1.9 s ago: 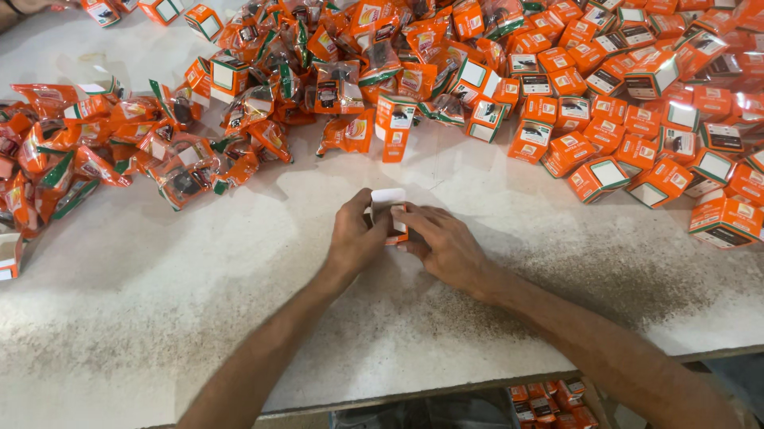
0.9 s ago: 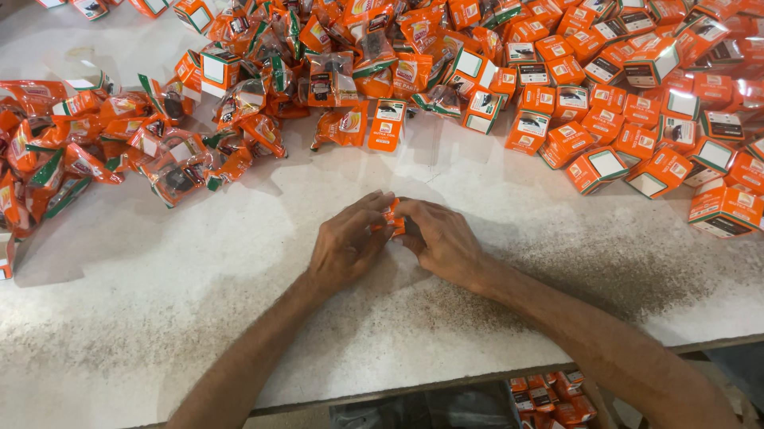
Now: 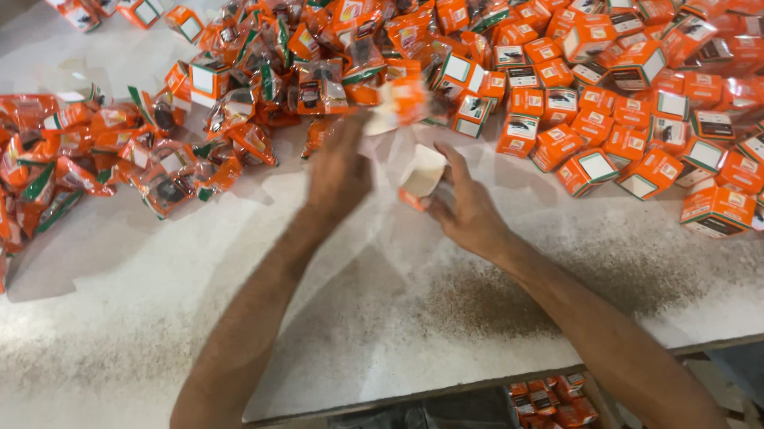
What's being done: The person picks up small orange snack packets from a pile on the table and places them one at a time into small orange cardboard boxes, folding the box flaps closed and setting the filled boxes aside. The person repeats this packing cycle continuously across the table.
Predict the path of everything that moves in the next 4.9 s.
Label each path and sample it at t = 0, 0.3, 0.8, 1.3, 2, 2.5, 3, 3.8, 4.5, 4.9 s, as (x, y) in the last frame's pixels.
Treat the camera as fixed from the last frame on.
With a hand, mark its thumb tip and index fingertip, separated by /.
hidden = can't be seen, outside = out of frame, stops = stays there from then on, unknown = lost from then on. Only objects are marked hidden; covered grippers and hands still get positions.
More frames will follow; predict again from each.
small orange cardboard box: (423, 179) (395, 198) (397, 217) (386, 214) (389, 216) (394, 216) (393, 220) hidden hidden hidden
orange snack packet: (320, 136) (346, 171) (387, 203) (383, 211) hidden hidden hidden hidden hidden hidden
small orange cardboard box: hidden hidden hidden hidden hidden hidden hidden hidden (490, 161) (446, 219)
left hand: (360, 163)/(375, 127) (336, 177)/(344, 158) (393, 226)/(388, 195) (389, 210)/(370, 184) (385, 208)/(389, 200) (388, 225)/(382, 214) (387, 236)/(382, 222) (453, 213)/(466, 173) (390, 127)/(396, 93) (402, 217)/(403, 184)
right hand: (420, 203)/(432, 151) (407, 216)/(406, 181) (408, 229)/(398, 194) (392, 239)/(398, 187) (406, 237)/(396, 205) (403, 236)/(400, 193) (398, 238)/(391, 200) (489, 186)/(493, 127) (503, 174)/(487, 149) (446, 237)/(456, 188)

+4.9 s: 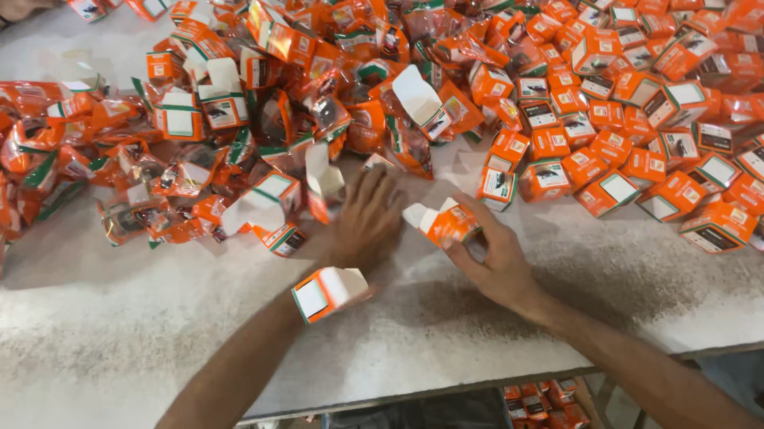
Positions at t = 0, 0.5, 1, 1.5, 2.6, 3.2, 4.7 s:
small orange cardboard box: (448, 224) (406, 227) (392, 246) (419, 217) (404, 251) (404, 244) (394, 243)
orange snack packet: hidden (304, 178) (312, 172) hidden (400, 243) (402, 243) hidden
left hand: (403, 220)/(405, 188) (276, 118)/(276, 81) (319, 165)/(310, 137) (385, 181)/(392, 169) (386, 266)/(386, 233) (403, 244)/(390, 213) (389, 238)/(391, 228)
right hand: (447, 242)/(458, 193) (404, 248)/(416, 201) (395, 270)/(399, 224) (411, 238)/(427, 199) (406, 279)/(407, 243) (403, 275)/(409, 235) (415, 270)/(405, 240)

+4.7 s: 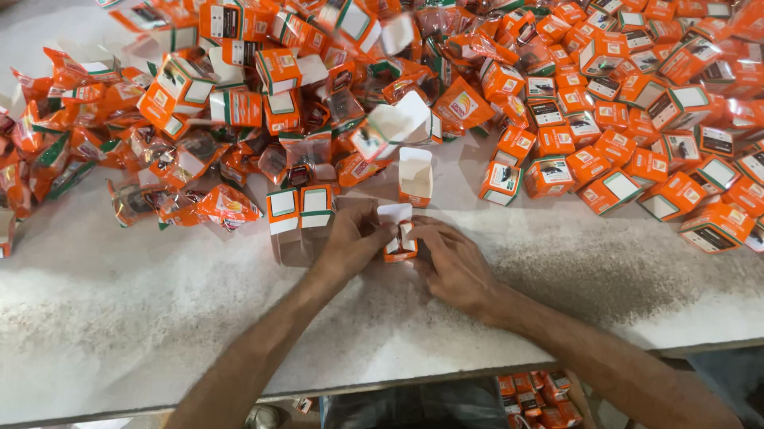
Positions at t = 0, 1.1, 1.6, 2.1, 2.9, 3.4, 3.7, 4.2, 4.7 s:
small orange cardboard box: (399, 236) (513, 143) hidden hidden hidden hidden hidden hidden hidden
small orange cardboard box: (316, 210) (318, 203) (395, 251) (399, 244) (391, 241) (389, 243) (395, 250) (398, 250) (518, 147)
orange snack packet: (358, 168) (358, 168) (361, 172) (349, 216) (388, 237) (383, 244) hidden hidden hidden
left hand: (394, 231)/(397, 220) (328, 247)/(322, 216) (341, 208)/(363, 177) (361, 229)/(356, 201) (389, 239)/(382, 215) (368, 238)/(381, 234) (385, 241)/(390, 222) (396, 273)/(393, 256) (362, 259)/(360, 239)
right hand: (419, 263)/(410, 233) (447, 201)/(472, 165) (394, 284)/(394, 233) (401, 278)/(402, 235) (393, 277)/(405, 227) (400, 274)/(395, 235) (397, 272)/(405, 243) (401, 273)/(412, 234) (468, 219)/(489, 181)

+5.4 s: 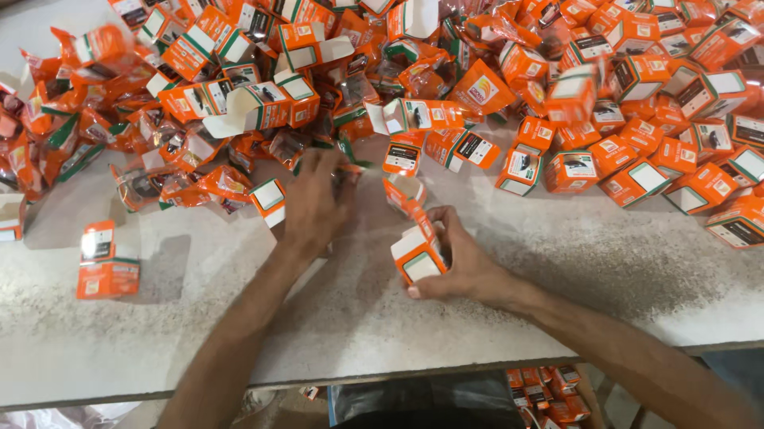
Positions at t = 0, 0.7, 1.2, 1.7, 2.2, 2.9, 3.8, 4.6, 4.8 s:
small orange cardboard box: (420, 253) (414, 247) (414, 229) (409, 225) (407, 239) (403, 235) (409, 240) (587, 126) (587, 126)
orange snack packet: (339, 174) (400, 238) (418, 241) (416, 239) (413, 244) hidden hidden hidden hidden
small orange cardboard box: (405, 194) (405, 194) (405, 194) (405, 194) (405, 194) (405, 194) (405, 194) (404, 197) (416, 236)
left hand: (352, 179)/(344, 159) (392, 256)/(380, 240) (409, 269)/(411, 239) (403, 237)/(405, 221) (411, 248)/(408, 226) (388, 234)/(399, 226) (402, 260)/(404, 244) (399, 184)/(393, 162) (373, 195)/(376, 174)
right hand: (417, 286)/(424, 223) (412, 279)/(414, 226) (414, 273)/(415, 227) (409, 269)/(417, 220) (411, 267)/(416, 221) (412, 267)/(411, 232) (413, 265)/(424, 230) (432, 239)/(473, 170) (405, 272)/(410, 200)

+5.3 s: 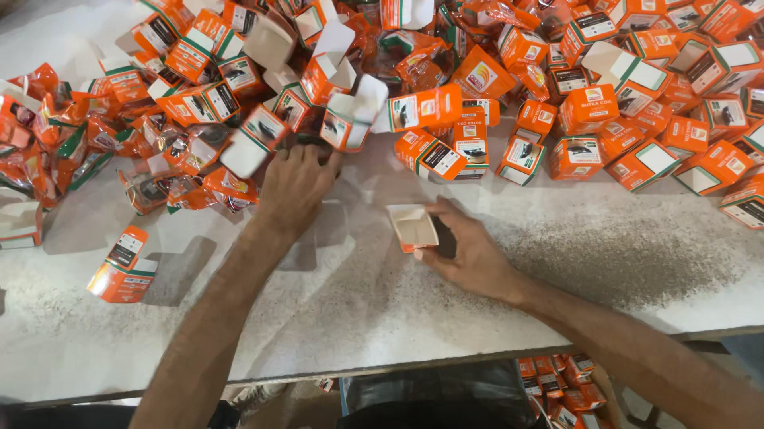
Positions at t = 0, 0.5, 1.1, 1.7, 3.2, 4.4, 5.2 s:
small orange cardboard box: (413, 228) (417, 222) (408, 218) (412, 221) (602, 56) hidden hidden
orange snack packet: (308, 145) (420, 225) (413, 226) hidden hidden hidden hidden
small orange cardboard box: (351, 117) (351, 117) (351, 117) (351, 117) (399, 179) (419, 228) (404, 227)
orange snack packet: hidden hidden hidden hidden (358, 115) (411, 228) (402, 228)
left hand: (315, 180)/(333, 150) (414, 247)/(418, 223) (412, 213)/(407, 199) (410, 216)/(408, 210) (375, 210)/(393, 191) (416, 248)/(414, 216) (405, 223)/(410, 192)
right hand: (416, 255)/(420, 208) (422, 258)/(426, 215) (417, 254)/(431, 200) (427, 249)/(425, 216) (422, 244)/(443, 176) (420, 256)/(422, 208) (418, 255)/(415, 215)

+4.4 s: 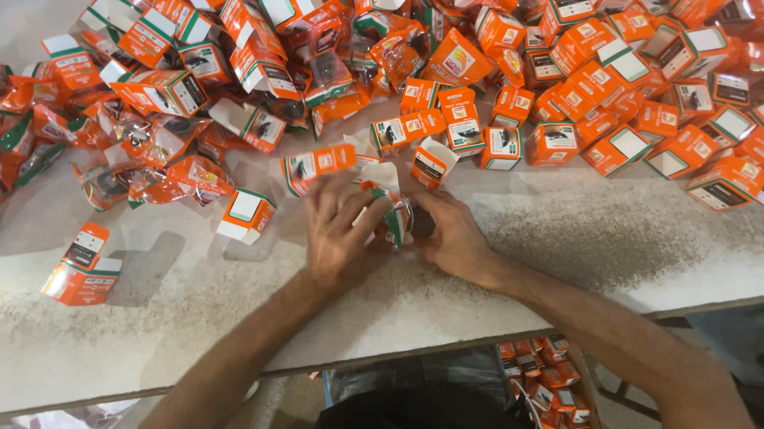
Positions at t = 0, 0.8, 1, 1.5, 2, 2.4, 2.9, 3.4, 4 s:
small orange cardboard box: (396, 217) (388, 212) (389, 216) (395, 219) (398, 224) (610, 65) hidden hidden hidden
small orange cardboard box: (432, 163) (432, 163) (432, 163) (432, 163) (432, 163) (466, 173) (413, 200) (406, 217) (400, 202)
orange snack packet: (333, 93) (333, 93) (333, 93) (333, 93) (333, 93) (333, 93) (343, 86) (344, 116) (409, 213)
left hand: (396, 237)/(393, 205) (385, 213)/(389, 181) (371, 215)/(385, 201) (388, 242)/(395, 209) (382, 238)/(384, 226) (470, 193)/(462, 141) (331, 94)/(327, 47) (327, 158)/(319, 103) (401, 218)/(399, 198)
right hand: (401, 245)/(402, 197) (399, 245)/(394, 204) (397, 245)/(397, 210) (402, 238)/(417, 202) (398, 244)/(404, 202) (509, 148)/(585, 100) (406, 237)/(413, 172) (410, 246)/(411, 207) (411, 242)/(408, 192)

